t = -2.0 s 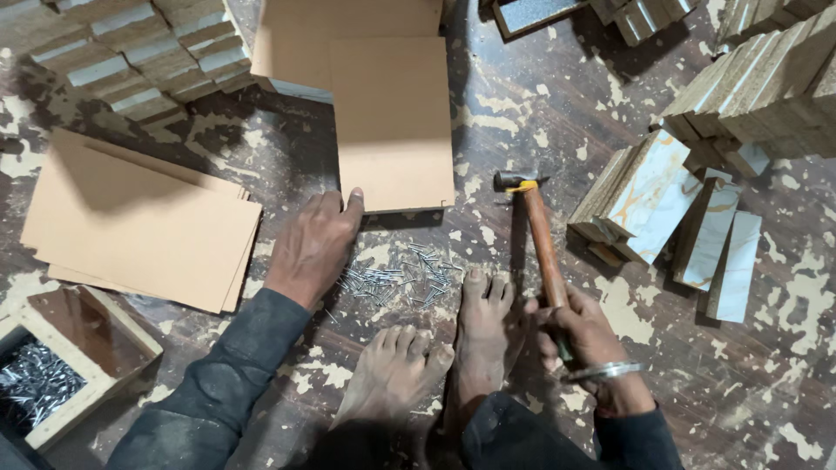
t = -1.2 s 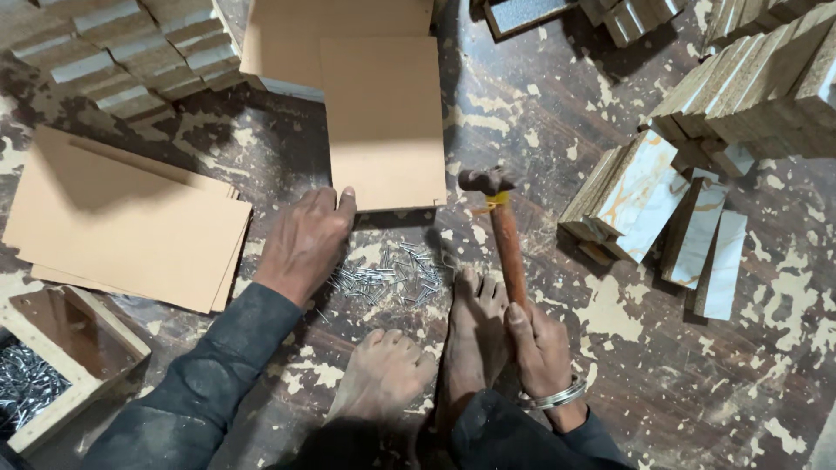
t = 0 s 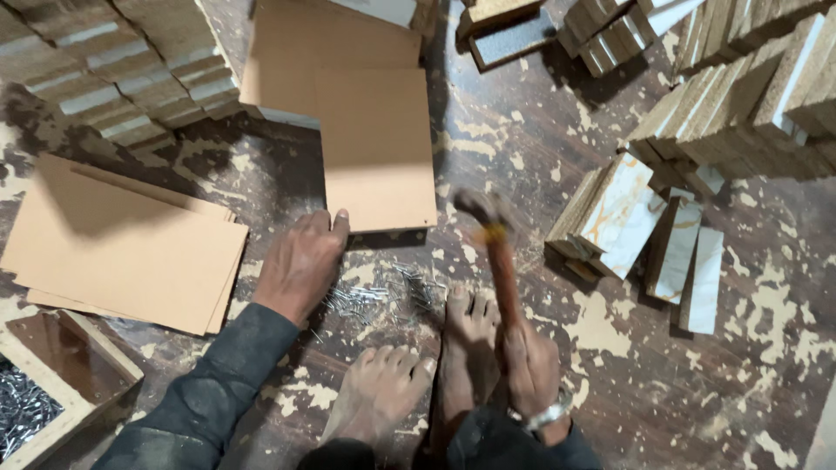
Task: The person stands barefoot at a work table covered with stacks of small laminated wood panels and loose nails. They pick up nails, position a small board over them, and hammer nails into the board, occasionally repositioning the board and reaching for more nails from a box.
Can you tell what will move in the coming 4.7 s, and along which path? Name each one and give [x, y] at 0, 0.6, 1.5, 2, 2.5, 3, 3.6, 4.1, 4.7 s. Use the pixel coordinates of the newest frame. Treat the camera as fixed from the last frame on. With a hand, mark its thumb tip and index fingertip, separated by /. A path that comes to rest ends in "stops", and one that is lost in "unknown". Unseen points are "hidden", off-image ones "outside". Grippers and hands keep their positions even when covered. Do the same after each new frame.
wooden-handled hammer: [502, 268] [483, 260] [490, 288] [485, 282] [458, 269] [425, 271] [431, 268] [440, 269] [436, 258]
small steel nail: hidden hidden hidden [341, 296] [361, 232] [357, 231] [363, 230] stops
left hand: [317, 232]/[336, 208] [323, 237]/[337, 217] [356, 299]/[368, 283] [361, 289]/[365, 280] [352, 241]/[358, 228] [352, 237]/[356, 224] [357, 233]/[361, 222] [348, 239]/[351, 213] [343, 238]/[356, 218]
right hand: [516, 329]/[498, 339] [502, 309]/[501, 319] [508, 344]/[505, 346] [507, 341]/[500, 347] [488, 328]/[484, 341] [465, 324]/[462, 323] [469, 321]/[469, 328] [473, 325]/[470, 331] [472, 314]/[469, 333]

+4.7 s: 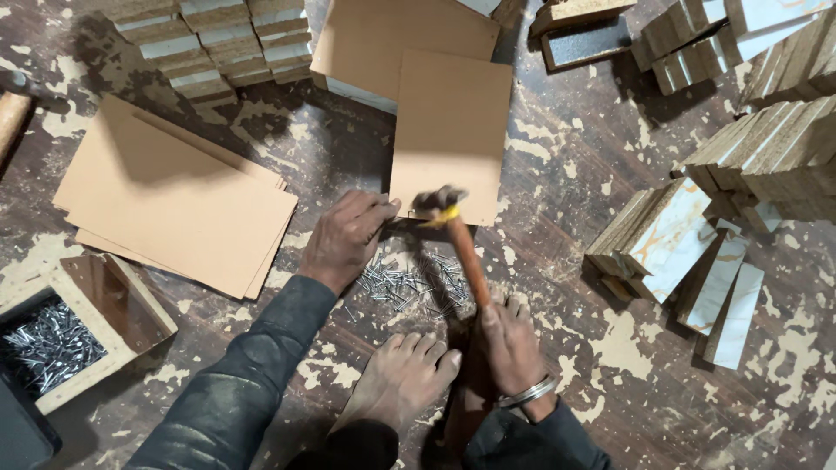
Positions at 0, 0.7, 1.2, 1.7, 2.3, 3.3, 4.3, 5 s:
wooden-handled hammer: [466, 255] [467, 249] [476, 245] [503, 264] [561, 258] stops
small tan rectangular board: [451, 137] [454, 133] [457, 127] [459, 127] [527, 167] [496, 209] [509, 187] [505, 169]
marble-laminated wood strip: [670, 226] [670, 226] [670, 226] [670, 226] [670, 226] [670, 226] [620, 261] [477, 250]
left hand: [379, 221]/[395, 204] [390, 216]/[396, 201] [395, 210]/[396, 166] [399, 218]/[394, 158] [429, 216]/[427, 202] [418, 253]/[427, 231] [429, 219]/[433, 199] [438, 204]/[438, 188]
right hand: [496, 315]/[487, 333] [498, 307]/[500, 311] [503, 309]/[498, 320] [528, 329]/[520, 337] [573, 338]/[609, 312] [502, 266]/[496, 260] [635, 314]/[631, 302] [516, 261]/[524, 247]

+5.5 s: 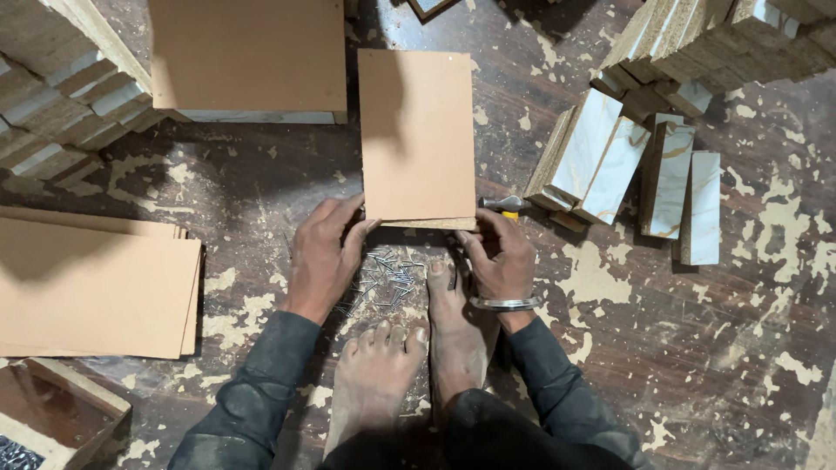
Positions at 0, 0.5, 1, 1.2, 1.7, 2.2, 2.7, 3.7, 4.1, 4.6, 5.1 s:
wooden-handled hammer: [507, 209] [507, 209] [507, 209] [507, 209] [507, 209] [506, 280] [511, 290] [528, 285] [535, 292] [532, 273] [531, 218]
small steel nail: hidden hidden hidden hidden hidden [382, 264] [428, 255] [453, 223] stops
left hand: [369, 222]/[365, 191] [356, 230]/[361, 204] [340, 232]/[351, 218] [345, 227]/[351, 216] [382, 278]/[376, 250] [375, 262]/[370, 252] [417, 264]/[420, 252] [433, 226]/[442, 218] [428, 226]/[441, 219] [441, 242]/[432, 213] [347, 235]/[371, 209]
right hand: [463, 233]/[478, 211] [466, 225]/[475, 218] [475, 225]/[480, 225] [473, 225]/[482, 223] [507, 283]/[538, 259] [504, 306]/[513, 298] [493, 339]/[493, 325] [520, 344]/[535, 324] [520, 345]/[532, 327] [529, 314]/[537, 300] [457, 229]/[473, 217]

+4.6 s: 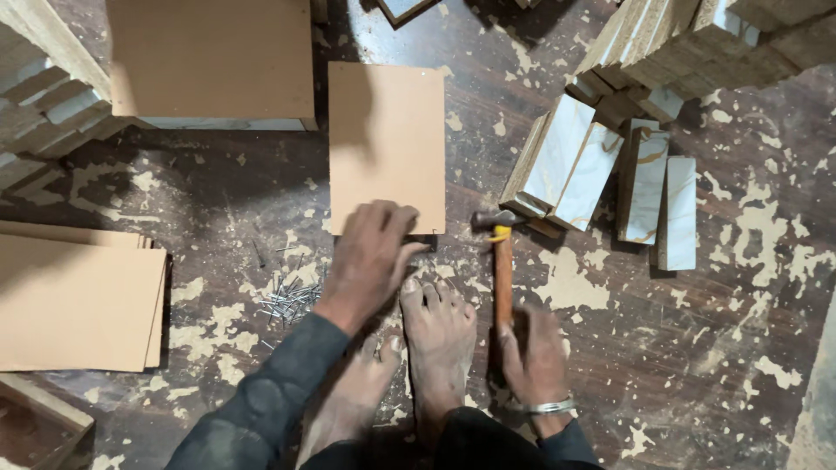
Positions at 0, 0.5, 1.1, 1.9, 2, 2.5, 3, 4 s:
wooden-handled hammer: [503, 281] [495, 227] [495, 227] [495, 227] [495, 227] [507, 303] [497, 305] [488, 271]
left hand: [419, 248]/[409, 219] [324, 242]/[348, 215] [323, 252]/[343, 220] [324, 241]/[343, 217] [321, 248]/[341, 219] [322, 243]/[339, 218] [319, 248]/[336, 222] [331, 242]/[340, 228]
right hand: [510, 320]/[519, 305] [437, 234]/[453, 222] [460, 234]/[461, 231] [458, 241]/[467, 234] [487, 266]/[496, 253] [500, 358]/[496, 348] [501, 351]/[505, 344] [500, 310]/[504, 309]

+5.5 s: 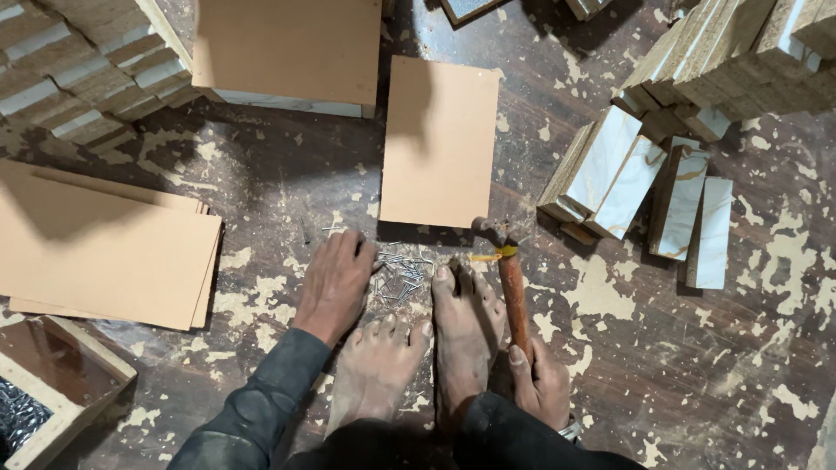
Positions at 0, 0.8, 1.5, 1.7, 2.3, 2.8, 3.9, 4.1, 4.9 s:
wooden-handled hammer: [513, 294] [510, 287] [469, 270] [459, 267] [465, 259] [461, 257] [452, 245] [478, 285] [564, 295]
small steel nail: hidden [375, 260] [403, 216] [406, 220] [408, 219] [408, 221] hidden hidden hidden
left hand: [357, 267]/[367, 249] [370, 265]/[375, 252] [397, 222]/[399, 209] [395, 222]/[397, 211] [397, 221]/[397, 212] [400, 222]/[396, 210] [390, 228]/[393, 187] [396, 239]/[393, 185] [402, 200]/[400, 184]
right hand: [515, 348]/[514, 345] [515, 343]/[513, 338] [496, 331]/[499, 318] [491, 326]/[493, 309] [499, 323]/[503, 320] [502, 319]/[504, 318] [487, 302]/[494, 296] [500, 334]/[499, 318] [547, 327]/[555, 337]

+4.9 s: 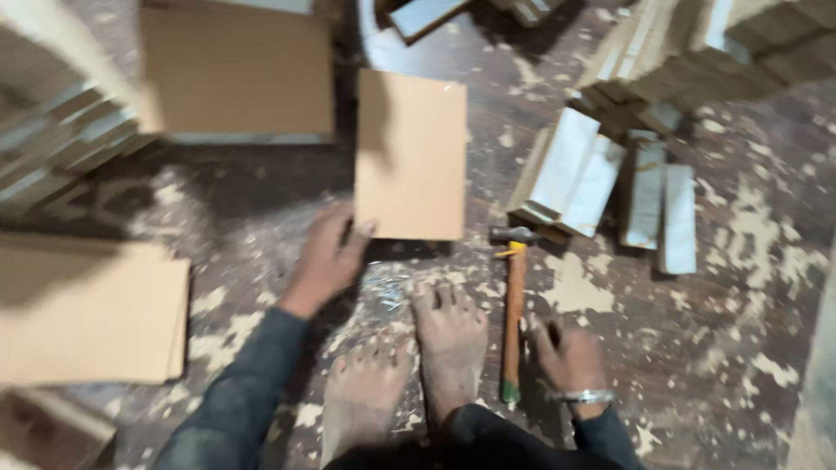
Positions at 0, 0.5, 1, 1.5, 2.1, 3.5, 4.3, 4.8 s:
small tan rectangular board: [410, 155] [408, 174] [396, 172] [414, 178] [420, 177] [413, 178] stops
marble-laminated wood strip: [643, 193] [640, 191] [530, 326] [445, 245] [425, 239] [428, 239] [424, 241] [419, 239]
left hand: [374, 218]/[371, 202] [392, 250]/[347, 169] [343, 243]/[343, 193] [344, 232]/[353, 185] [350, 235]/[358, 196] [365, 234]/[349, 200] [366, 236]/[352, 199] [360, 233]/[346, 199]
right hand: [534, 324]/[543, 332] [606, 227]/[649, 212] [577, 361]/[562, 343] [481, 260]/[489, 248] [469, 249]/[483, 254] [480, 221]/[480, 220] [470, 245]/[486, 232] [462, 242]/[488, 222]

